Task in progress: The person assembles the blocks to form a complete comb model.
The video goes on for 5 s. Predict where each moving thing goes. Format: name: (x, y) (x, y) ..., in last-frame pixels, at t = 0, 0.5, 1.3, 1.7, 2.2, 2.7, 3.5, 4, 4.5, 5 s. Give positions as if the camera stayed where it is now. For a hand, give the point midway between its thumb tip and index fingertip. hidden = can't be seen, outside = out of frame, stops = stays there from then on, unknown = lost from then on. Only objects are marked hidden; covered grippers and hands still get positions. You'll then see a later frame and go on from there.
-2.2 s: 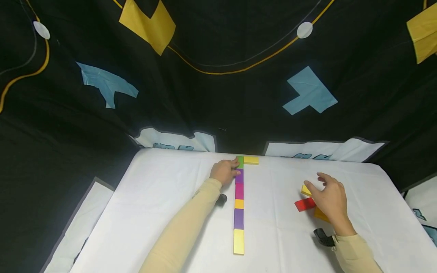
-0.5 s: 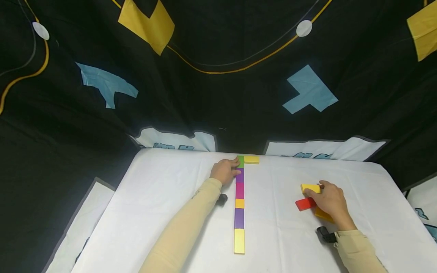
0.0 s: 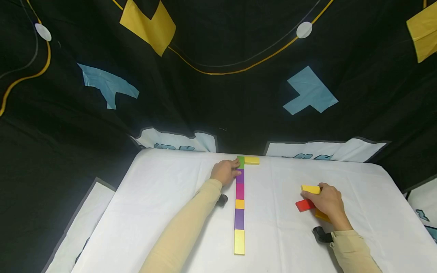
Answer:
pale yellow block: (311, 190) (311, 189) (307, 183) (300, 179) (291, 176) (281, 174) (267, 171) (260, 169) (255, 170) (253, 170)
right hand: (307, 189) (306, 190) (302, 183) (295, 179) (285, 176) (276, 172) (261, 170) (255, 168) (250, 169) (248, 170)

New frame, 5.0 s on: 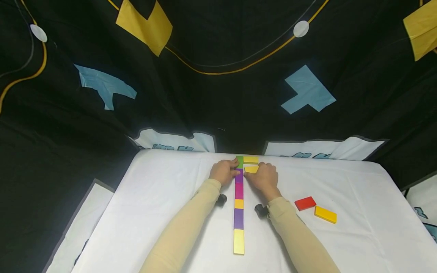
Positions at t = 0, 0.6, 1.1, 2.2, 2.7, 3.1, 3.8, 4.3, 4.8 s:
right hand: (247, 169) (251, 168) (250, 168) (258, 166) (271, 170) (284, 176) (296, 187) (297, 196) (299, 203)

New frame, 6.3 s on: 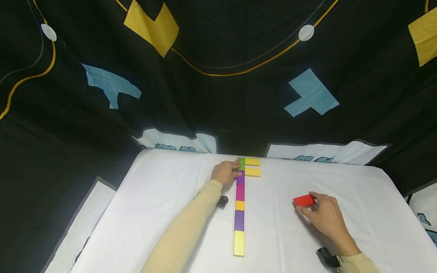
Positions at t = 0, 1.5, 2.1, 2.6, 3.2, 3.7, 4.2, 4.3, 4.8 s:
red block: (304, 201) (275, 188) (266, 184) (260, 183) (257, 183) stops
right hand: (298, 200) (270, 187) (261, 183) (256, 182) (252, 184) (256, 182) (255, 183) stops

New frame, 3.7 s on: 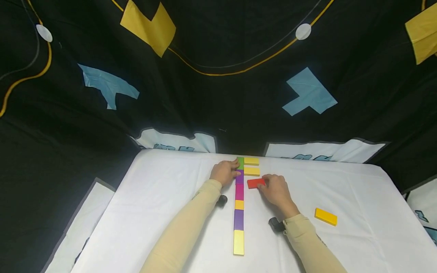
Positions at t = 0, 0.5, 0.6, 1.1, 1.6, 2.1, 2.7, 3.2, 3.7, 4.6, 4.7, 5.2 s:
right hand: (255, 181) (254, 182) (254, 182) (252, 182) (255, 180) (275, 176) (299, 188) (314, 201) (318, 211) (316, 212) (315, 212) (313, 208)

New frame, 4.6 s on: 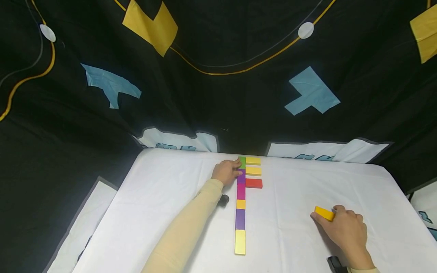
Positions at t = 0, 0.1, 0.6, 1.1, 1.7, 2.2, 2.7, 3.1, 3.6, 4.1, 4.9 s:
orange-yellow block: (324, 214) (324, 213) (321, 209) (322, 209) (320, 203) (305, 200) (288, 199) (278, 198) (268, 198) (260, 198) (257, 198)
right hand: (318, 212) (317, 212) (315, 208) (317, 208) (314, 203) (298, 200) (282, 199) (272, 198) (262, 198) (255, 198) (255, 196)

